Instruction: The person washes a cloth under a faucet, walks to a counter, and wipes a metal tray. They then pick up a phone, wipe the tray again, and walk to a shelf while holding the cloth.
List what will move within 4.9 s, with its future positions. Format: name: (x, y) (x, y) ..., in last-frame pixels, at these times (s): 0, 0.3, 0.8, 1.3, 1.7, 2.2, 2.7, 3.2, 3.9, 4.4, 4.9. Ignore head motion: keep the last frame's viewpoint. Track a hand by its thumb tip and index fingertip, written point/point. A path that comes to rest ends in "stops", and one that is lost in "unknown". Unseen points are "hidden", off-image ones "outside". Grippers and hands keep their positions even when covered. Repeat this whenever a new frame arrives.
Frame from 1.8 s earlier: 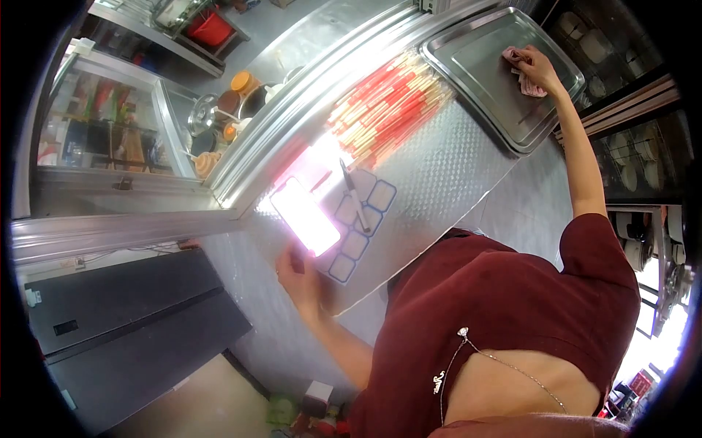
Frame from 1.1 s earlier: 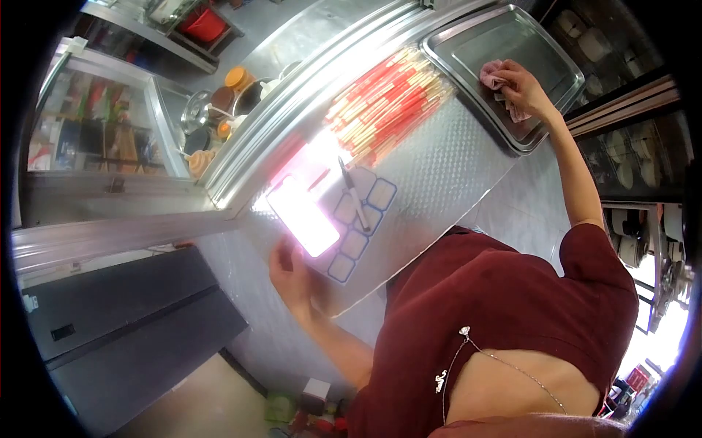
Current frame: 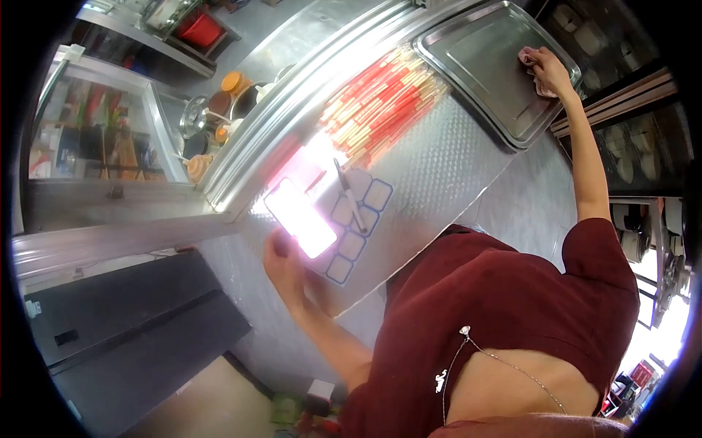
pink cloth: (535, 69) (528, 70) (527, 71) (527, 70) (527, 70) (528, 70) (511, 92) (507, 85) (495, 84) (484, 76) (519, 72)
left hand: (292, 239)/(285, 232) (280, 231)/(281, 228) (293, 241)/(288, 231) (283, 235)/(281, 228) (289, 238)/(284, 230) (290, 240)/(284, 231) (296, 244)/(282, 227) (291, 236)/(285, 227) (279, 235)/(283, 228) (279, 236)/(283, 229) (273, 231)/(272, 224)
right hand: (536, 66)/(526, 53) (530, 68)/(522, 55) (529, 67)/(522, 55) (529, 67)/(522, 56) (528, 67)/(521, 55) (530, 67)/(523, 53) (518, 89)/(505, 80) (515, 82)/(502, 68) (503, 80)/(489, 70) (490, 72)/(476, 62) (523, 68)/(512, 56)

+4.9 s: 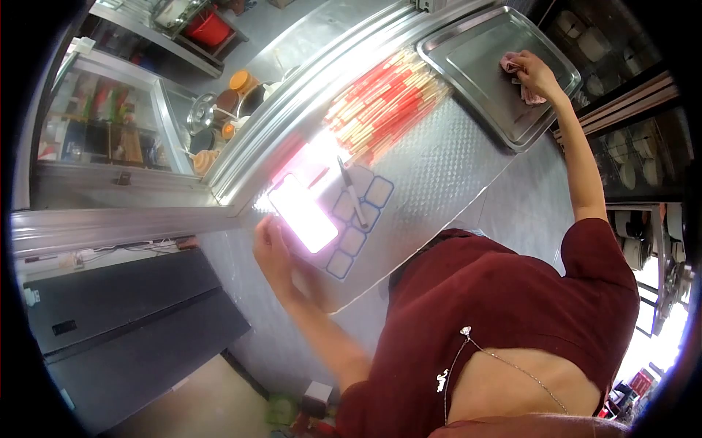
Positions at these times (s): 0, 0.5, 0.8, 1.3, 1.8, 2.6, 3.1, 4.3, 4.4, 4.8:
pink cloth: (520, 76) (510, 83) (512, 78) (512, 63) (512, 69) (524, 62) (484, 76) (502, 63) stops
left hand: (276, 225)/(274, 218) (293, 226)/(274, 206) (281, 225)/(272, 208) (281, 222)/(274, 209) (280, 221)/(274, 210) (283, 220)/(275, 209) (281, 220)/(274, 210) (279, 217)/(269, 208) (276, 214)/(266, 206) (274, 207)/(264, 196)
right hand: (523, 71)/(513, 60) (514, 78)/(502, 67) (514, 76)/(502, 66) (510, 55)/(500, 47) (508, 61)/(495, 50) (519, 52)/(512, 43) (486, 68)/(473, 60) (501, 57)/(493, 46) stops

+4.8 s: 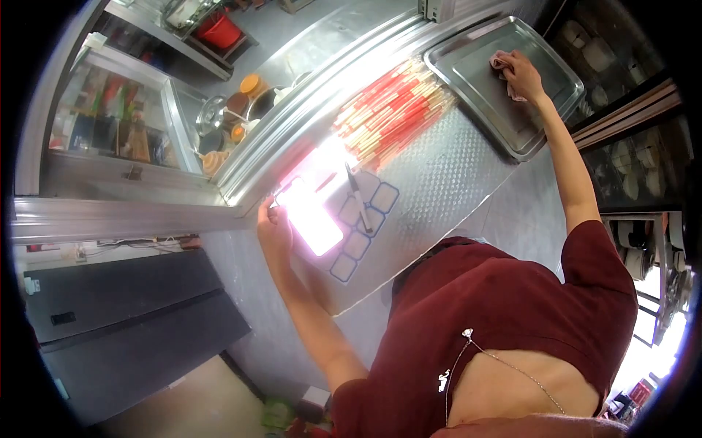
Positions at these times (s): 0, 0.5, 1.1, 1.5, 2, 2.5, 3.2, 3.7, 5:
pink cloth: (506, 73) (506, 74) (505, 73) (505, 74) (505, 74) (505, 73) (487, 98) (509, 76) (480, 88)
left hand: (281, 209)/(272, 198) (282, 208)/(273, 198) (305, 221)/(272, 205) (316, 240)/(279, 219) (286, 205)/(270, 199) (267, 210)/(262, 204) stops
right hand: (505, 68)/(498, 55) (505, 69)/(498, 54) (505, 69)/(498, 56) (505, 69)/(498, 54) (505, 69)/(498, 55) (505, 67)/(499, 56) (494, 96)/(479, 86) (506, 67)/(497, 55) (479, 81)/(465, 71)

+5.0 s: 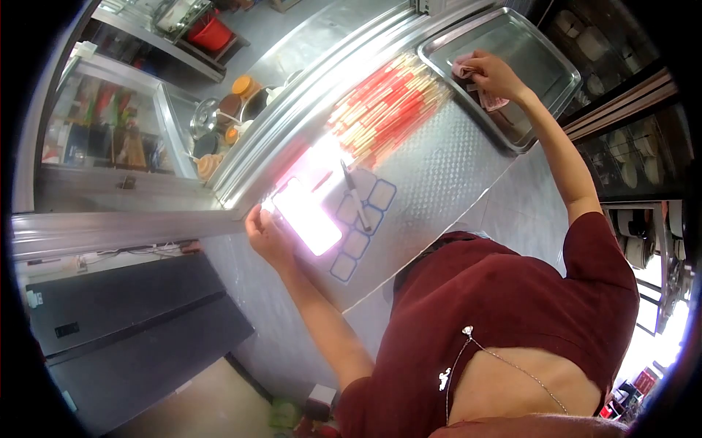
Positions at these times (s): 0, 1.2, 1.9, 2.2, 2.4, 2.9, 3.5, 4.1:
pink cloth: (475, 80) (469, 82) (520, 57) (484, 82) (483, 88) (486, 87) stops
left hand: (263, 214)/(261, 207) (264, 213)/(262, 207) (264, 215)/(263, 208) (268, 212)/(264, 206) (272, 216)/(264, 208) (270, 204)/(269, 200) (333, 248)/(287, 218) (276, 208)/(268, 201)
right hand: (474, 73)/(460, 63) (473, 76)/(458, 69) (517, 45)/(507, 36) (485, 73)/(470, 65) (483, 81)/(467, 74) (489, 81)/(473, 73) stops

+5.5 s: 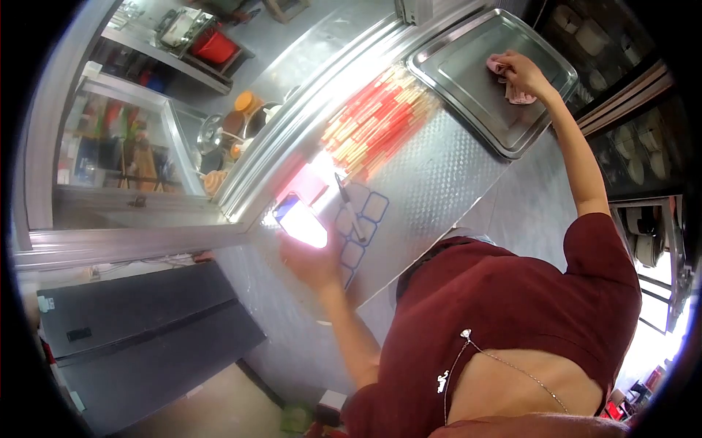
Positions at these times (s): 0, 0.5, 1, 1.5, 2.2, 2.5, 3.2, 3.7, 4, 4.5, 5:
pink cloth: (508, 79) (511, 78) (510, 81) (496, 93) (504, 85) (503, 85) (503, 85) (503, 85) (504, 85) (503, 85) (486, 92)
smartphone with lit screen: (301, 221) (301, 225) (303, 231) (306, 235) stops
left hand: (329, 225)/(278, 233) (323, 235)/(276, 233) (328, 246)/(281, 238) (320, 247)/(279, 240) (323, 269)/(286, 245) (327, 266)/(285, 245) (297, 249)/(278, 240) (282, 239)/(276, 232) (282, 240)/(278, 232) (284, 240)/(279, 233) (290, 216)/(281, 208)
right hand: (507, 71)/(494, 62) (510, 68)/(499, 60) (510, 74)/(494, 66) (498, 86)/(482, 78) (503, 77)/(488, 68) (502, 76)/(488, 68) (503, 76)/(487, 67) (503, 76)/(489, 69) (504, 75)/(488, 67) (504, 76)/(487, 67) (486, 91)/(474, 82)

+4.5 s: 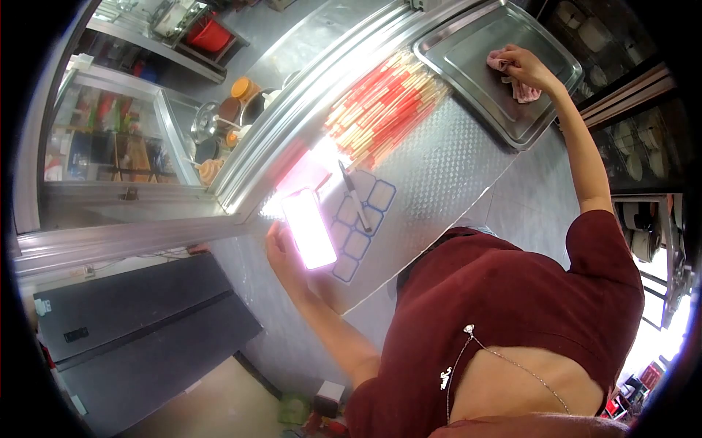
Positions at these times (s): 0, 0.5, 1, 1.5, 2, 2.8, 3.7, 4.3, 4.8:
pink cloth: (511, 76) (495, 81) (503, 61) (486, 24) (474, 29) (555, 79) (489, 112) (638, 340) (681, 157)
left hand: (286, 231)/(279, 223) (293, 206)/(283, 197) (504, 137)/(490, 100) (509, 133)/(493, 98) (504, 133)/(491, 100) (500, 135)/(489, 101) (480, 158)/(473, 143) unknown
right hand: (512, 66)/(495, 56) (494, 81)/(483, 71) (509, 69)/(497, 61) (482, 32)/(478, 29) (474, 40)/(468, 34) (558, 87)/(551, 79) (503, 124)/(496, 106) (591, 105)/(582, 100) (606, 126)/(600, 117)

